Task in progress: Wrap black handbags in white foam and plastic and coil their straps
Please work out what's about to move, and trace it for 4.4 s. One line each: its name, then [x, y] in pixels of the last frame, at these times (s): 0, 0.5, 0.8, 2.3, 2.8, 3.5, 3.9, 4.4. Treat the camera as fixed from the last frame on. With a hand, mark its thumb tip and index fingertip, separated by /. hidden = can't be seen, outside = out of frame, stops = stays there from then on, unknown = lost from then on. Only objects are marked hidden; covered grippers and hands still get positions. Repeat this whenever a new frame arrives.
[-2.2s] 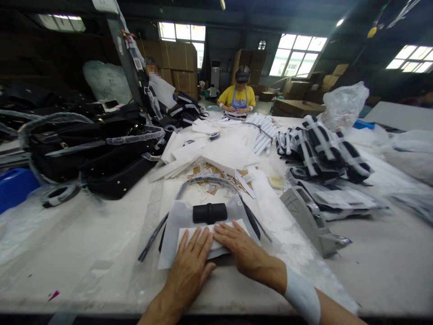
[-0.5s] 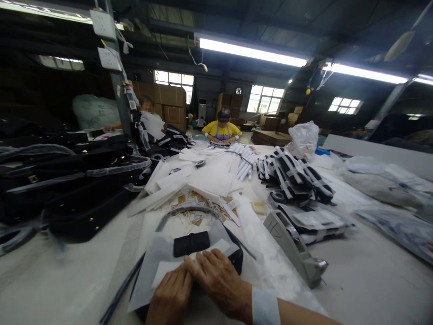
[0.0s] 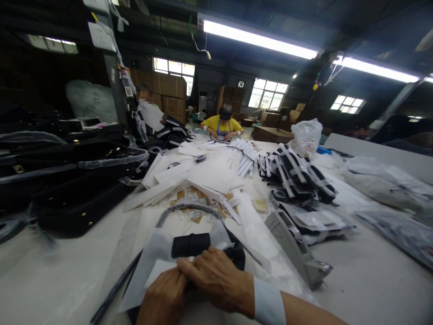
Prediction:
black handbag with white foam wrapping: [188, 264] [186, 267] [186, 265] hidden hidden [190, 279] [190, 279] [185, 282]
white foam roll: hidden hidden hidden hidden [249, 168] outside [205, 319] hidden
left hand: [174, 286]/[191, 270] [177, 294]/[192, 271] [177, 290]/[192, 269] unknown
right hand: [196, 280]/[179, 263] [199, 282]/[179, 267] [198, 298]/[185, 277] [238, 174]/[239, 173] [245, 174]/[246, 175] [293, 324]/[285, 313] [232, 316]/[242, 312] outside/[216, 289]

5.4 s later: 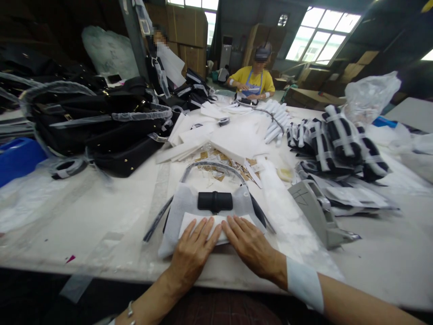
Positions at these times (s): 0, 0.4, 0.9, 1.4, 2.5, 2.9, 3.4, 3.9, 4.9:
black handbag with white foam wrapping: [212, 218] [213, 219] [213, 218] [215, 210] [203, 203] [204, 204] [204, 202] stops
translucent white wrapping strip: hidden hidden hidden hidden [282, 227] [281, 225] [277, 221] [262, 226] [226, 242]
left hand: [207, 241]/[220, 227] [207, 242]/[219, 226] [210, 238]/[218, 224] [207, 228]/[222, 213] [193, 210]/[195, 196] [192, 210]/[194, 197] [192, 210]/[192, 197] stops
right hand: [234, 237]/[222, 225] [234, 240]/[222, 226] [229, 238]/[219, 224] [230, 222]/[222, 212] [280, 226]/[278, 226] [282, 223]/[280, 226] [282, 223]/[274, 222] [255, 214]/[253, 218] [210, 222]/[209, 203]

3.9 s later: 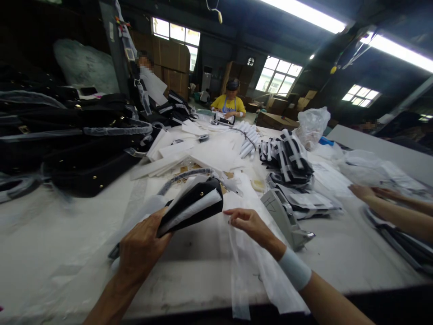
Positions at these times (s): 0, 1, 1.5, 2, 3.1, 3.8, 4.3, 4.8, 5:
black handbag with white foam wrapping: [179, 212] [180, 214] [183, 221] [200, 233] [204, 234] [199, 232] [189, 237] [192, 230] [193, 226]
white foam roll: [191, 211] [192, 213] [193, 238] hidden hidden hidden hidden hidden hidden
translucent white wrapping strip: [237, 235] [204, 259] [198, 269] [217, 267] [214, 195] [217, 199] [228, 196] [216, 214] [219, 215]
left hand: [167, 223]/[166, 210] [169, 222]/[168, 208] [171, 233]/[184, 222] [194, 254]/[203, 241] [199, 249]/[206, 238] [192, 247]/[201, 235] [179, 252]/[190, 241] [185, 244]/[198, 233] [188, 242]/[200, 231]
right hand: [230, 224]/[229, 228] [188, 239]/[188, 219] [211, 295]/[202, 290] [227, 290]/[216, 286] [216, 203]/[216, 202] [215, 206]/[217, 205] [218, 207]/[210, 193] [213, 215]/[210, 211] [215, 213]/[211, 214]

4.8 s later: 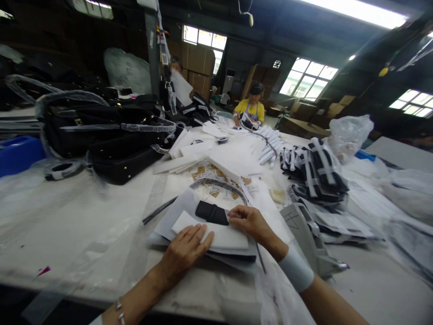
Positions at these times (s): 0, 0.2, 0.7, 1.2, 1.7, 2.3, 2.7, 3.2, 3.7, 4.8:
translucent white wrapping strip: [233, 219] [236, 221] [230, 228] [231, 227] [229, 228] [230, 227] [230, 227] [231, 229] [232, 230] [232, 235]
left hand: [200, 245]/[213, 235] [203, 243]/[215, 234] [212, 251]/[217, 237] [225, 260]/[226, 252] [224, 255]/[231, 241] [225, 256]/[231, 248] [226, 257]/[232, 249] [229, 255]/[235, 248] [228, 254]/[234, 247] [227, 257]/[231, 257]
right hand: [229, 220]/[227, 215] [232, 218]/[227, 218] [230, 241]/[224, 243] [232, 239]/[224, 240] [228, 252]/[223, 260] [248, 285]/[254, 280] [254, 289]/[255, 298] [256, 285]/[247, 283] [243, 281]/[240, 264] [234, 238]/[232, 227]

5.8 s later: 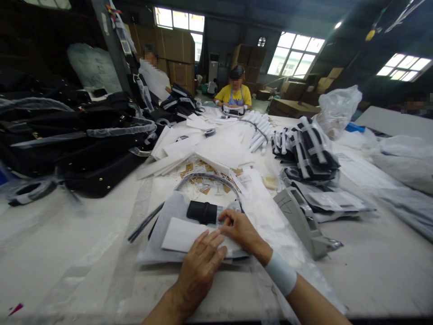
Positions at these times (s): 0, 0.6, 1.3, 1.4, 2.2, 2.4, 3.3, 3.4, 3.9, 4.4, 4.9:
black handbag with white foam wrapping: [197, 233] [197, 232] [198, 235] [197, 235] [196, 235] [195, 234] [195, 235] [195, 238] [201, 232] [207, 234] [205, 234]
translucent white wrapping strip: [223, 226] [227, 228] [227, 229] [224, 229] [226, 242] [224, 241] [220, 225] [220, 224] [220, 216] stops
piece of clear tape: hidden hidden [342, 249] [337, 251] [222, 234] [223, 235] hidden hidden hidden hidden hidden
left hand: [218, 255]/[228, 251] [224, 258]/[231, 252] [224, 258]/[231, 253] [224, 258]/[232, 254] [224, 260]/[229, 255] [222, 258]/[228, 254] [223, 256]/[226, 254] [221, 262]/[227, 258] [163, 259]/[175, 239] [176, 261]/[178, 242] [161, 259]/[171, 255]
right hand: [222, 229]/[220, 222] [338, 219]/[336, 223] [348, 248]/[353, 259] [343, 252]/[346, 265] [226, 238]/[226, 234] [223, 237]/[220, 223] [205, 227]/[201, 226] [203, 238]/[196, 230] [207, 257]/[196, 230] [202, 260]/[193, 236] [200, 261]/[194, 231]

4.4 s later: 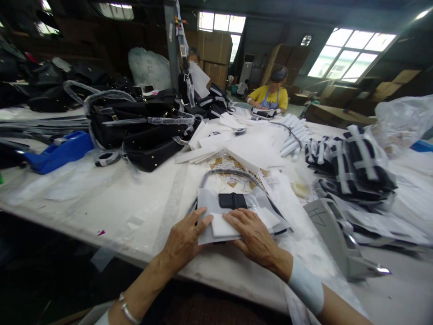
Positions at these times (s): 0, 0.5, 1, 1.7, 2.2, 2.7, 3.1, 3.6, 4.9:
black handbag with white foam wrapping: [235, 218] [235, 217] [235, 218] [233, 220] [235, 219] [235, 217] [236, 218] [235, 216] [234, 209]
translucent white wrapping strip: [252, 204] [252, 204] [253, 206] [255, 213] [257, 214] [257, 214] [259, 216] [260, 213] [260, 206]
left hand: [208, 233]/[211, 218] [199, 226]/[207, 225] [208, 234]/[212, 217] [210, 239]/[218, 228] [205, 235]/[216, 226] [203, 235]/[216, 223] [203, 236]/[216, 230] [202, 230]/[215, 221] [208, 220]/[217, 209]
right hand: [228, 239]/[222, 217] [226, 240]/[223, 213] [228, 235]/[228, 208] [231, 235]/[224, 222] [231, 237]/[220, 224] [218, 245]/[223, 222] [230, 239]/[221, 225] [219, 248]/[224, 221] [229, 237]/[228, 217]

